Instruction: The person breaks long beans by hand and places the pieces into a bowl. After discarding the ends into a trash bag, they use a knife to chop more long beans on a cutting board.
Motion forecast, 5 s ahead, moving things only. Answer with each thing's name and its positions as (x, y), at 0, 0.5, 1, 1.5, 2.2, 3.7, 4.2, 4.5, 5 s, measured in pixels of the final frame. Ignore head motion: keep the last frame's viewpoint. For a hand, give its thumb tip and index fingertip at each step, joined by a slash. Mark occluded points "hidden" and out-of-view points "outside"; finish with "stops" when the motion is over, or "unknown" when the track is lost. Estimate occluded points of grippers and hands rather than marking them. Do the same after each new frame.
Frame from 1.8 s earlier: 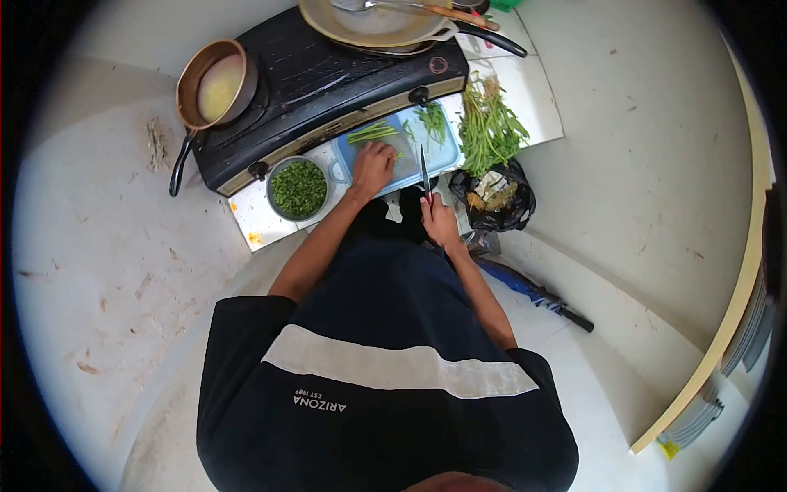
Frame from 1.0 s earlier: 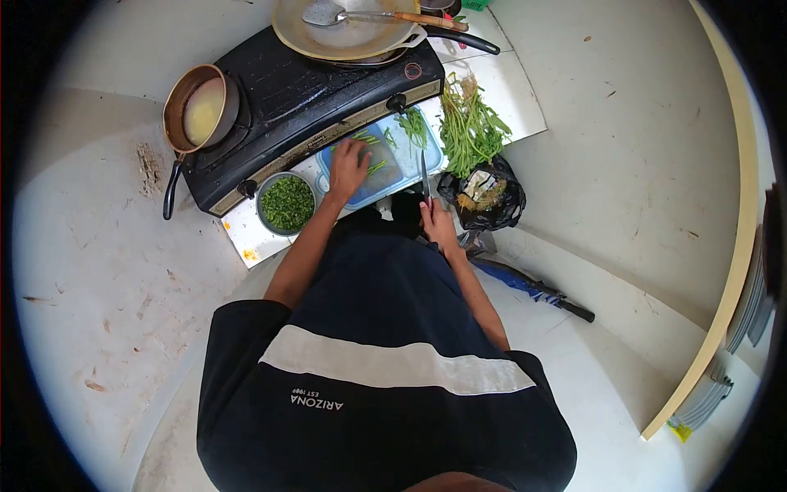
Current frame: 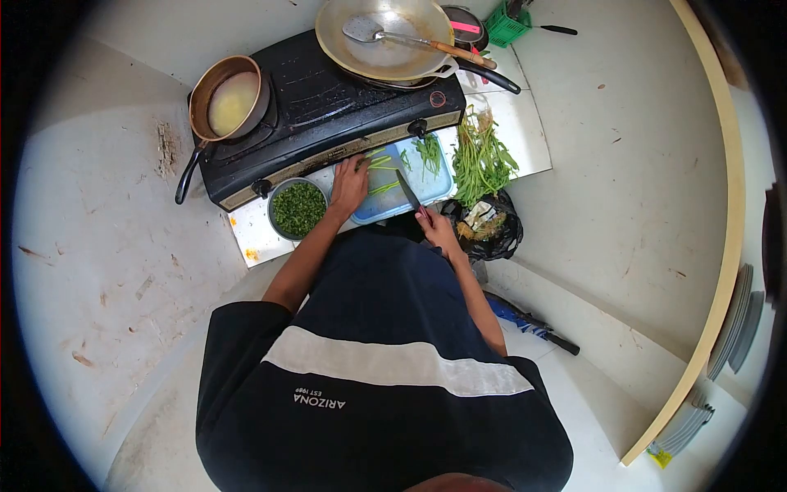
kitchen knife with pink handle: (411, 196) (413, 194) (411, 201) (396, 207) (389, 198) (385, 201) (377, 200) stops
small bunch of green stalks: (384, 188) (386, 187) (389, 185) (370, 197) (361, 201) stops
left hand: (366, 171)/(369, 158) (383, 180)/(383, 168) (387, 187)/(388, 180) (367, 200)/(366, 196) (363, 202)/(359, 199) stops
right hand: (418, 211)/(422, 211) (420, 210)/(424, 210) (417, 216)/(422, 214) (409, 218)/(412, 214) (404, 210)/(409, 206) (401, 208)/(407, 201) (391, 206)/(397, 198) stops

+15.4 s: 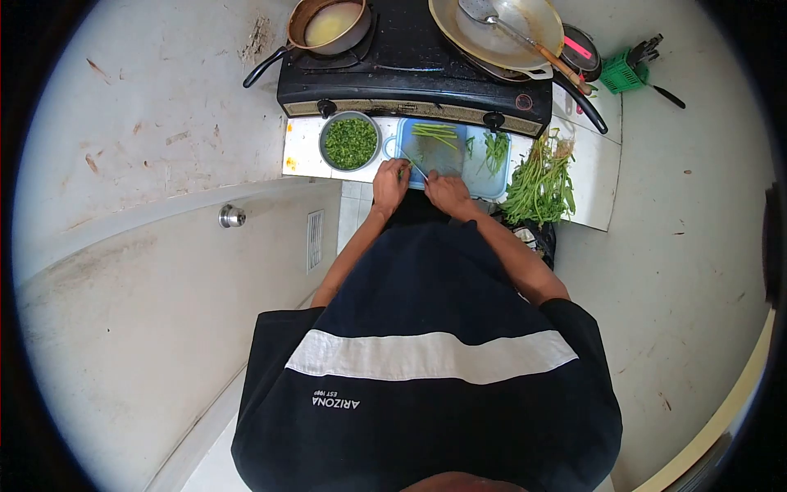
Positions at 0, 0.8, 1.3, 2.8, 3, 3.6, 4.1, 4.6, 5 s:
right hand: (425, 181)/(435, 178) (437, 191)/(448, 188) (424, 181)/(435, 177) (425, 185)/(435, 181) (423, 179)/(431, 177) (431, 182)/(441, 180) stops

